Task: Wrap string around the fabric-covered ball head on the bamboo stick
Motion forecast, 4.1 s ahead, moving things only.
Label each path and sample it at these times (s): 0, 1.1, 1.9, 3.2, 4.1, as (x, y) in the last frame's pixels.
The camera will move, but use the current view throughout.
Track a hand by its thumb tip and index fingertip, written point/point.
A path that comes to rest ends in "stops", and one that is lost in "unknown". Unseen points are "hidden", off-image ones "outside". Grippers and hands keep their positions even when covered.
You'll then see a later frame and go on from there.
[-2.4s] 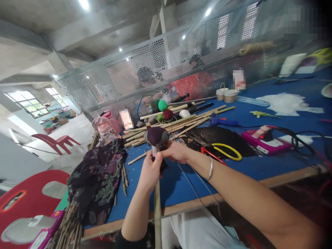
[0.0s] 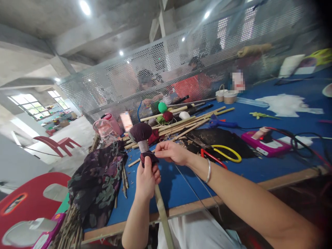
bamboo stick with fabric-covered ball head: (144, 147) (155, 147) (146, 152) (141, 154) (151, 156)
thin grey string: (188, 183) (187, 184) (187, 185) (185, 183) (183, 206)
left hand: (148, 154)/(152, 165) (149, 148)/(153, 148) (142, 158)/(150, 172) (137, 162)/(150, 175) (153, 172)/(145, 161)
right hand: (155, 155)/(160, 155) (156, 162)/(156, 159) (154, 159)/(158, 158) (153, 159)/(158, 159) (149, 166)/(150, 166)

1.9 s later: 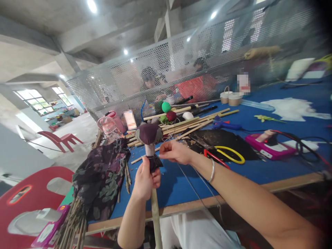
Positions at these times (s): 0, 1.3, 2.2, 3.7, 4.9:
bamboo stick with fabric-covered ball head: (150, 149) (145, 152) (155, 154) (157, 131) (159, 137)
thin grey string: (190, 183) (188, 181) (186, 203) (183, 185) (184, 174)
left hand: (146, 155)/(154, 169) (141, 159)/(154, 172) (157, 169)/(149, 158) (156, 136)/(154, 138) (149, 142)/(162, 148)
right hand: (158, 156)/(162, 156) (157, 156)/(162, 157) (153, 163)/(153, 163) (159, 146)/(158, 143) (159, 143)/(158, 143)

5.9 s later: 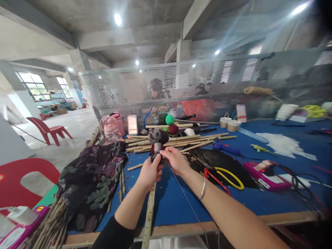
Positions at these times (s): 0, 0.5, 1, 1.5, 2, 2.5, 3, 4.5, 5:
bamboo stick with fabric-covered ball head: (158, 147) (159, 150) (163, 149) (157, 149) (159, 147) (165, 149) (161, 147) stops
thin grey string: (183, 192) (183, 194) (186, 194) (191, 197) (189, 195) (191, 196) (193, 191) (192, 194) (191, 194)
left hand: (161, 154)/(158, 162) (164, 169)/(159, 169) (164, 157)/(158, 151) (159, 158)/(158, 163) (159, 153)/(157, 160) (156, 153)/(165, 160) (161, 149)/(165, 159) (163, 159)/(159, 157) (164, 157)/(159, 156)

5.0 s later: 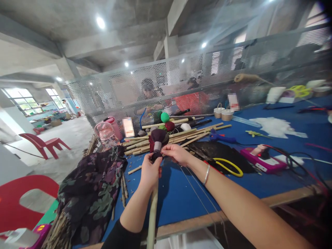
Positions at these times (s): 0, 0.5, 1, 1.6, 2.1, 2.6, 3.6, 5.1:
bamboo stick with fabric-covered ball head: (158, 147) (167, 146) (162, 148) (158, 144) (163, 143) (158, 148) (157, 145) (158, 143)
left hand: (162, 156)/(157, 155) (162, 155)/(171, 161) (166, 157)/(163, 154) (162, 152)/(157, 152) (159, 152)/(166, 157) (160, 152)/(158, 150) (159, 152)/(156, 149) (160, 155)/(157, 160)
right hand: (161, 151)/(163, 153) (164, 149)/(165, 150) (161, 150)/(165, 155) (164, 146)/(171, 153) (165, 146)/(166, 150) (158, 151)/(158, 156) (162, 150)/(165, 152) (163, 149)/(165, 152)

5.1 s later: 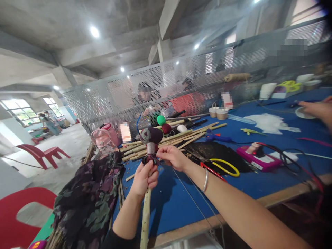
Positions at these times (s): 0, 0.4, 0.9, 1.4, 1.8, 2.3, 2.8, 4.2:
bamboo stick with fabric-covered ball head: (151, 148) (157, 150) (154, 154) (150, 154) (151, 155) (140, 155) stops
thin grey string: (188, 192) (188, 192) (188, 195) (187, 194) (188, 195) (181, 188) (184, 181) (183, 190)
left hand: (154, 160)/(152, 165) (153, 159)/(158, 170) (155, 158)/(154, 156) (150, 161)/(154, 162) (149, 158)/(152, 165) (139, 157)/(144, 164) stops
right hand: (156, 154)/(160, 156) (160, 155)/(160, 157) (153, 161)/(156, 162) (153, 160)/(155, 162) (154, 161)/(157, 162) (155, 156)/(156, 160) (161, 147)/(164, 147) (169, 143)/(177, 140)

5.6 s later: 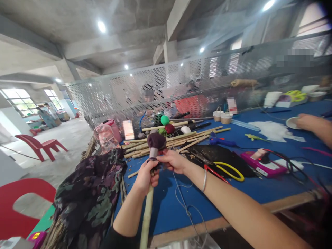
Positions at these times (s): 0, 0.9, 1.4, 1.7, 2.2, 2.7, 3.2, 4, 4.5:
bamboo stick with fabric-covered ball head: (154, 152) (156, 151) (164, 151) (161, 155) (157, 153) (159, 156) (166, 149) (158, 151) (159, 153)
thin grey string: (182, 197) (185, 201) (187, 198) (185, 201) (186, 199) (186, 201) (188, 198) stops
left hand: (157, 161)/(155, 164) (162, 159)/(155, 155) (156, 156)/(164, 159) (161, 159)/(162, 162) (152, 154)/(161, 165) (160, 167)/(162, 174) (168, 161)/(163, 157) (156, 157)/(162, 166) (154, 162)/(161, 169)
right hand: (157, 158)/(159, 157) (160, 156)/(165, 156) (164, 157)/(166, 159) (159, 160)/(163, 164) (163, 155)/(165, 161) (163, 161)/(165, 161) (164, 152)/(167, 156) (164, 157)/(166, 159) (165, 157)/(168, 157)

